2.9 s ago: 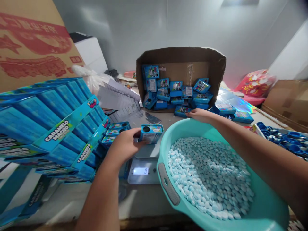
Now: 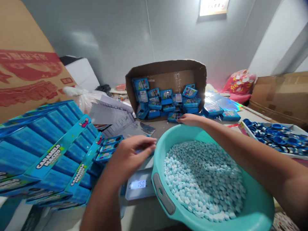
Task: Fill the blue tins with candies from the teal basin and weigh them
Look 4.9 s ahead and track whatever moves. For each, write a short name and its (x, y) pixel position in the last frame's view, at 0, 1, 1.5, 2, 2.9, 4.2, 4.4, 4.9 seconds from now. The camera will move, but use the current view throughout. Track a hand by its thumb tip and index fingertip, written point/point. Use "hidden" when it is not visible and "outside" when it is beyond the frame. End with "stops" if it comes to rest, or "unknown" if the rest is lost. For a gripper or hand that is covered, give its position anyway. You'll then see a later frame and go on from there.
left hand: (166, 155)/(160, 147) (139, 140)/(137, 139) (189, 196)/(189, 187) (182, 192)/(182, 197) (167, 193)/(187, 188) (140, 142)/(138, 142) (138, 144)/(139, 145) (188, 183)/(185, 175)

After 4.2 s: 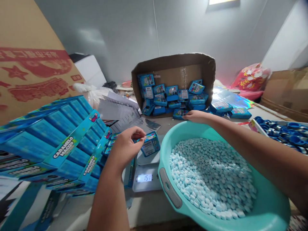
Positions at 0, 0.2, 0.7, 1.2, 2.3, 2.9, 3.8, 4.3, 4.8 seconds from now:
left hand: (147, 138)/(145, 138) (145, 139)/(146, 140) (195, 179)/(192, 171) (183, 180)/(186, 184) (140, 137)/(145, 136) (153, 141)/(158, 137) (195, 198)/(205, 199) (195, 199)/(201, 201) (194, 192)/(203, 196)

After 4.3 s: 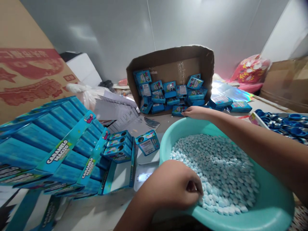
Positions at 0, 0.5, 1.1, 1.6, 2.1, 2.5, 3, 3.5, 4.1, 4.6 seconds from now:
left hand: (196, 196)/(203, 198) (195, 190)/(204, 193) (165, 144)/(169, 144) (144, 131)/(146, 129) (145, 133)/(148, 131) (144, 133)/(148, 131) (142, 132)/(146, 131) (136, 130)/(137, 127) (142, 133)/(143, 132) (143, 132)/(144, 126)

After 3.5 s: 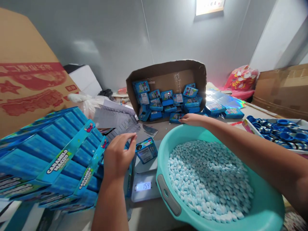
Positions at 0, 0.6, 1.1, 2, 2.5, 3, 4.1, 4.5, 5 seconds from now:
left hand: (135, 138)/(136, 136) (141, 142)/(141, 140) (142, 140)/(142, 134) (201, 190)/(206, 188) (203, 184)/(210, 183) (198, 176)/(200, 179) (136, 141)/(136, 140) (138, 141)/(138, 139) (153, 143)/(154, 140)

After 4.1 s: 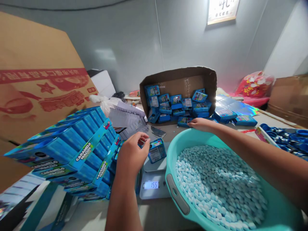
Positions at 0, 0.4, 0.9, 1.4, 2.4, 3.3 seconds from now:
blue candy tin: (156, 151) (156, 151) (156, 151) (159, 147) (124, 173) (127, 177)
left hand: (148, 139)/(148, 139) (150, 139)/(150, 138) (164, 142)/(165, 140) (167, 142)/(159, 136) (122, 155)/(120, 154) (128, 177)/(133, 153)

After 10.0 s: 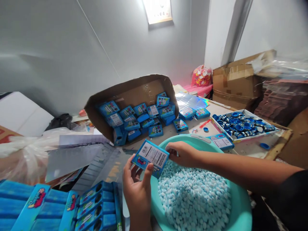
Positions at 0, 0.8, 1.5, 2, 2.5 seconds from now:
blue candy tin: (151, 158) (160, 163) (157, 162) (153, 161) (156, 160)
left hand: (150, 162)/(134, 155) (161, 169)/(144, 155) (164, 167)/(152, 160) (159, 167)/(152, 161) (159, 166)/(155, 158)
right hand: (167, 156)/(167, 157) (169, 156)/(167, 154) outside/(178, 218) (179, 178)/(168, 170) (160, 194)/(156, 185)

